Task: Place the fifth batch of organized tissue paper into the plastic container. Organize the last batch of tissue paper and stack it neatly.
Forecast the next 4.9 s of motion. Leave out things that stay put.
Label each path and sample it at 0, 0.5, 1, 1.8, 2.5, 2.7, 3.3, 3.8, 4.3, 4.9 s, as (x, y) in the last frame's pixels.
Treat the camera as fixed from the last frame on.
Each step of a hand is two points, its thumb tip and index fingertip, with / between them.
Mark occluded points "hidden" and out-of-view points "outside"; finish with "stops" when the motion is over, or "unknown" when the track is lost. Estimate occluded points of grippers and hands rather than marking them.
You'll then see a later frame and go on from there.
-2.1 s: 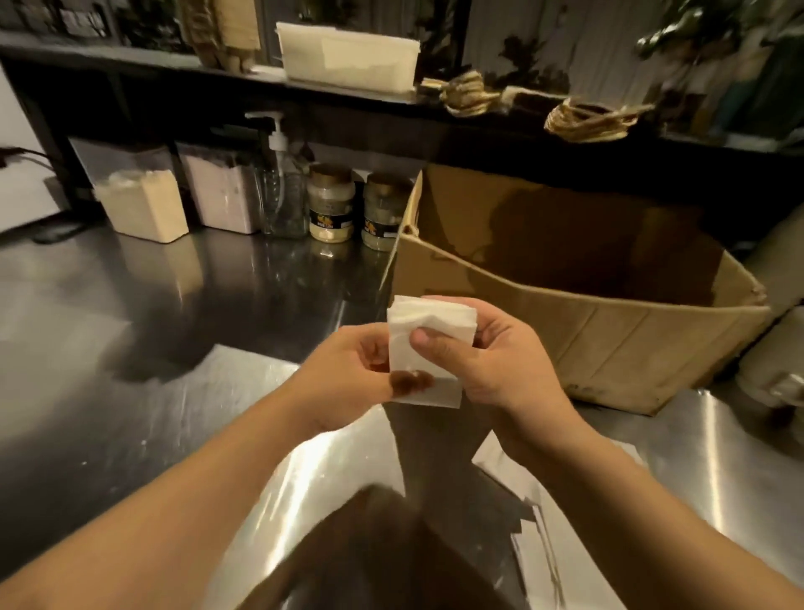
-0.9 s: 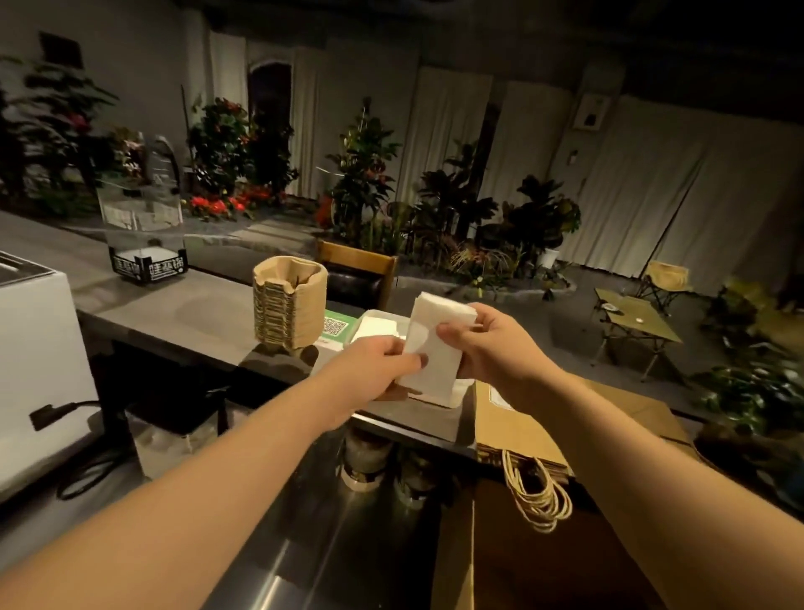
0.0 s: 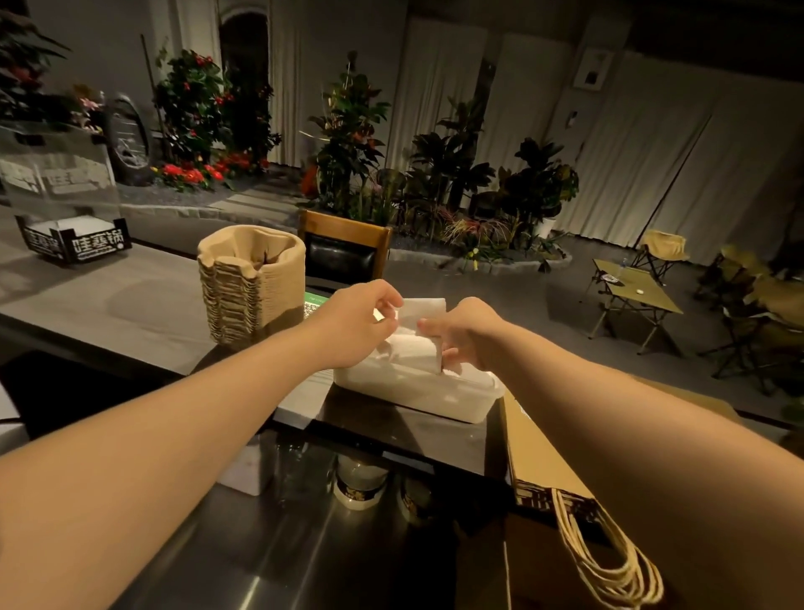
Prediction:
stack of white tissues: (417, 330) (431, 334) (448, 342) (606, 567) hidden hidden hidden hidden hidden hidden
left hand: (394, 316)/(403, 300) (425, 323)/(437, 294) (438, 331)/(450, 313) outside outside outside outside outside outside outside
right hand: (414, 326)/(431, 334) (446, 359)/(447, 355) (463, 334)/(466, 344) outside outside outside outside outside outside outside

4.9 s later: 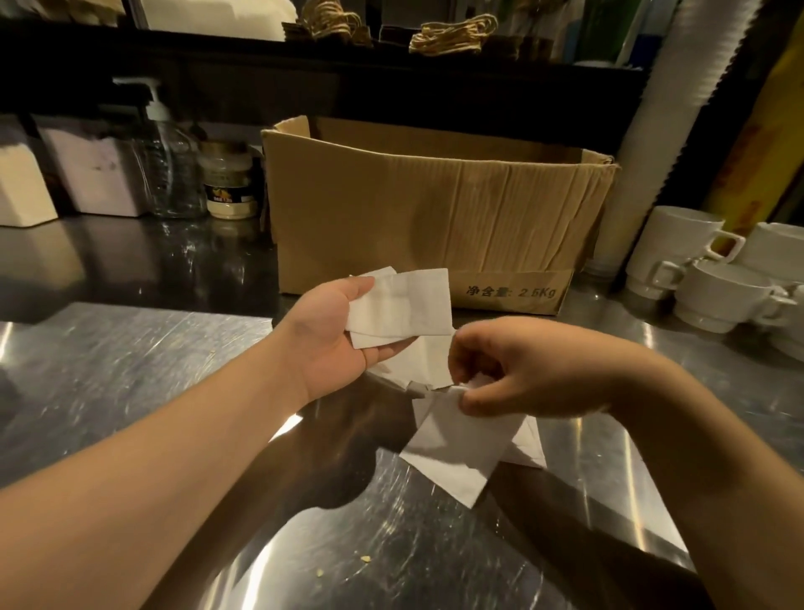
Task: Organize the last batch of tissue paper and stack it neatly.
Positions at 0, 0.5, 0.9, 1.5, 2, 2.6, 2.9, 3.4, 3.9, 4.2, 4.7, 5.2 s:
stack of white tissues: (402, 306) (399, 314) (410, 319) (429, 359) (427, 371) (363, 325) (366, 327) (375, 321) (413, 351) (415, 343) (411, 342) (407, 337)
left hand: (381, 282)/(387, 279) (379, 286)/(402, 280) (378, 277)/(414, 276) (406, 294)/(448, 313) (456, 319)/(486, 326) (362, 264)/(398, 297) (369, 267)/(396, 297) (373, 263)/(402, 285) (382, 251)/(443, 296) (405, 286)/(448, 302) (395, 280)/(440, 301) (398, 293)/(418, 298)
right hand: (452, 403)/(448, 384) (435, 361)/(440, 360) (434, 296)/(450, 306) (454, 317)/(443, 307) (432, 310)/(435, 310) (457, 393)/(437, 339) (450, 363)/(432, 350) (466, 295)/(455, 302) (442, 304)/(439, 299) (457, 292)/(456, 288) (449, 296)/(455, 302) (466, 289)/(463, 292)

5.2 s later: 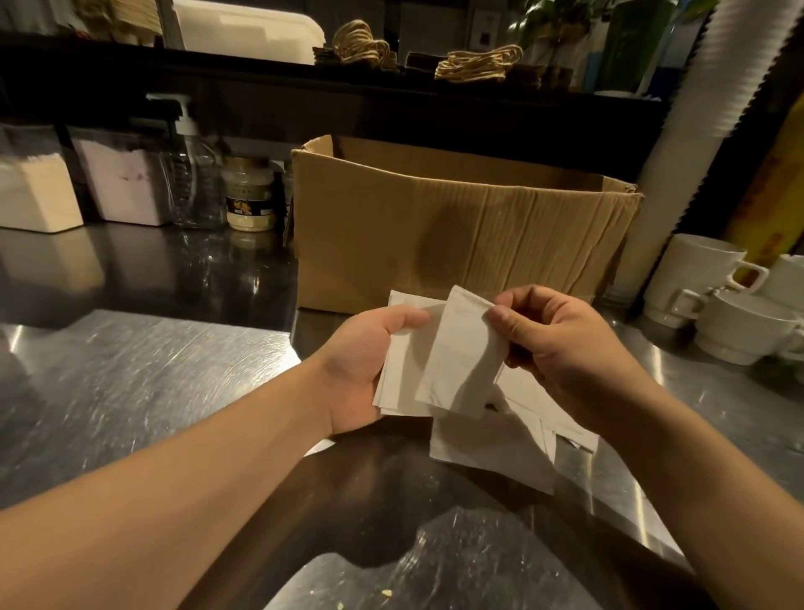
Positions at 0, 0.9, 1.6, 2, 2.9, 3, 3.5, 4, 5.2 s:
stack of white tissues: (421, 356) (392, 331) (418, 354) (393, 344) (403, 366) (405, 369) (423, 389) (405, 371) (393, 354)
left hand: (421, 315)/(440, 319) (406, 283)/(428, 284) (467, 343)/(462, 331) (417, 294)/(438, 310) (397, 272)/(459, 318) (401, 274)/(457, 324) (451, 333)/(478, 344) (414, 296)/(447, 329) (409, 296)/(430, 319)
right hand: (491, 313)/(487, 316) (505, 309)/(476, 298) (496, 311)/(475, 300) (490, 308)/(475, 308) (469, 329)/(464, 325) (467, 329)/(457, 323) (436, 350)/(435, 352) (412, 378)/(406, 364) (477, 393)/(471, 357)

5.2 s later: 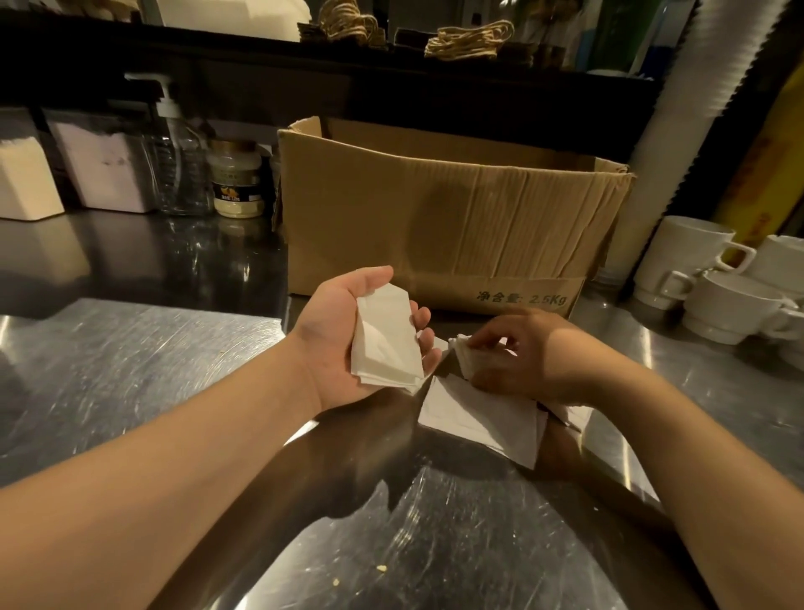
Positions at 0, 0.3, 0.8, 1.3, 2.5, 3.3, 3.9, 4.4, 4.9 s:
stack of white tissues: (386, 337) (384, 338) (383, 333) (417, 355) (389, 343) (388, 343) (389, 334) (393, 363) (410, 371)
left hand: (400, 279)/(422, 302) (399, 279)/(422, 304) (400, 280)/(421, 297) (420, 271)/(470, 311) (418, 290)/(441, 309) (416, 293)/(441, 311) (412, 284)/(433, 303) (416, 285)/(448, 307) (411, 275)/(458, 316)
right hand: (470, 375)/(463, 340) (485, 360)/(468, 341) (491, 300)/(494, 297) (442, 318)/(443, 325) (476, 367)/(477, 336) (489, 330)/(491, 316) (507, 286)/(516, 281) (479, 292)/(452, 279) (464, 287)/(453, 287)

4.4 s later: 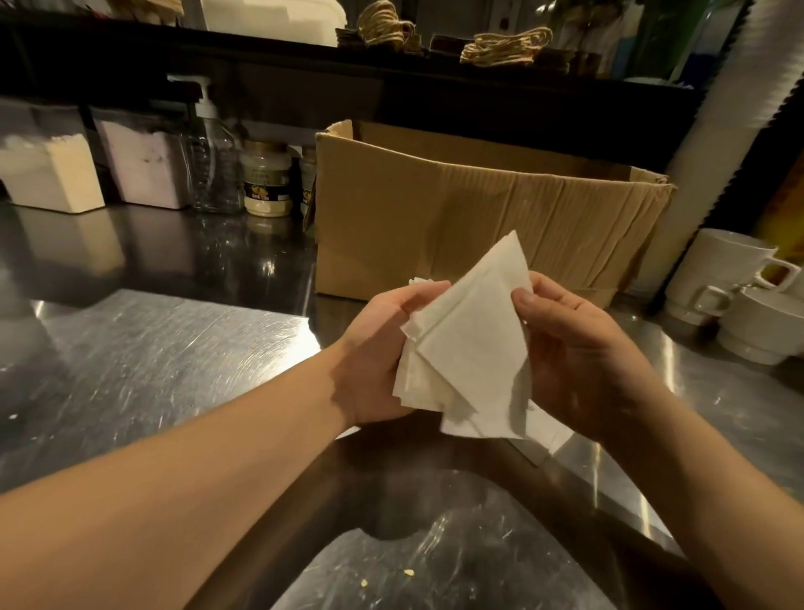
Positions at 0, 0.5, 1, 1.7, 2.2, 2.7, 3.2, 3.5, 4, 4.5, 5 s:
stack of white tissues: (425, 367) (441, 376) (435, 366) (457, 383) (449, 364) (449, 367) (450, 380) (453, 381) (448, 371) (446, 374) (412, 339)
left hand: (450, 291)/(482, 314) (446, 280)/(492, 323) (455, 285)/(495, 322) (466, 293)/(509, 343) (476, 297)/(511, 321) (494, 347)/(519, 326) (479, 371)/(504, 343) (482, 377)/(513, 350) (485, 329)/(521, 333) (492, 342)/(522, 336) (436, 297)/(453, 306)
right hand: (515, 300)/(485, 285) (499, 295)/(485, 294) (528, 310)/(498, 312) (502, 345)/(485, 356) (470, 324)/(484, 269) (432, 432)/(452, 255) (482, 327)/(469, 311) (482, 319)/(477, 306) (436, 462)/(442, 260) (437, 423)/(457, 252) (499, 348)/(509, 332)

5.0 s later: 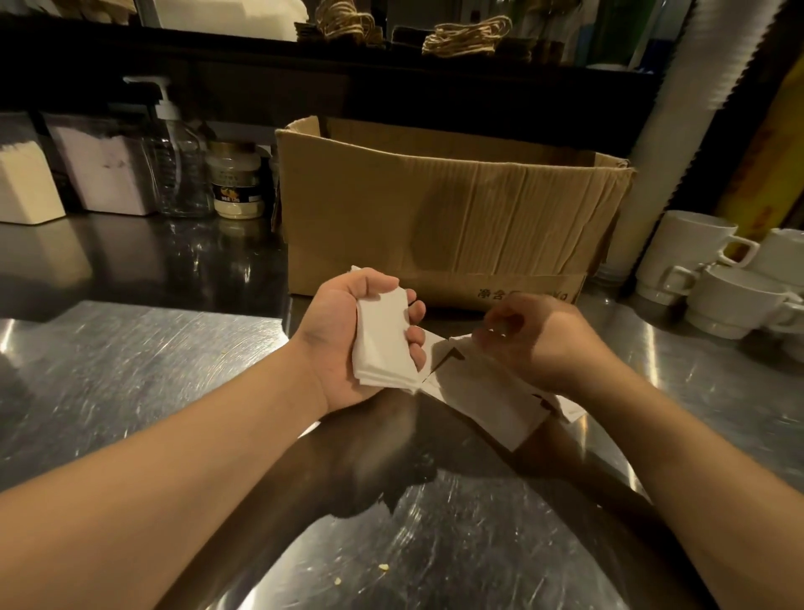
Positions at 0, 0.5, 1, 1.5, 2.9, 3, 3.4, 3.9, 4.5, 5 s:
stack of white tissues: (383, 335) (388, 343) (392, 343) (393, 339) (413, 348) (412, 352) (406, 349) (391, 336) (390, 336) (414, 368)
loose white tissues: (490, 397) (490, 397) (490, 397) (490, 397) (490, 397) (490, 397) (490, 397) (490, 397) (507, 389) (447, 339)
left hand: (403, 291)/(424, 299) (409, 295)/(429, 307) (414, 297)/(433, 311) (412, 294)/(432, 306) (436, 285)/(473, 312) (437, 295)/(472, 311) (422, 283)/(460, 305) (410, 278)/(433, 300) (410, 284)/(433, 303) (437, 297)/(471, 322)
right hand: (473, 339)/(483, 322) (495, 368)/(502, 334) (512, 352)/(512, 344) (492, 279)/(483, 265) (402, 406)/(429, 241) (397, 421)/(420, 245) (411, 372)/(417, 294) (487, 351)/(464, 326) (486, 361)/(480, 350) (484, 308)/(473, 288)

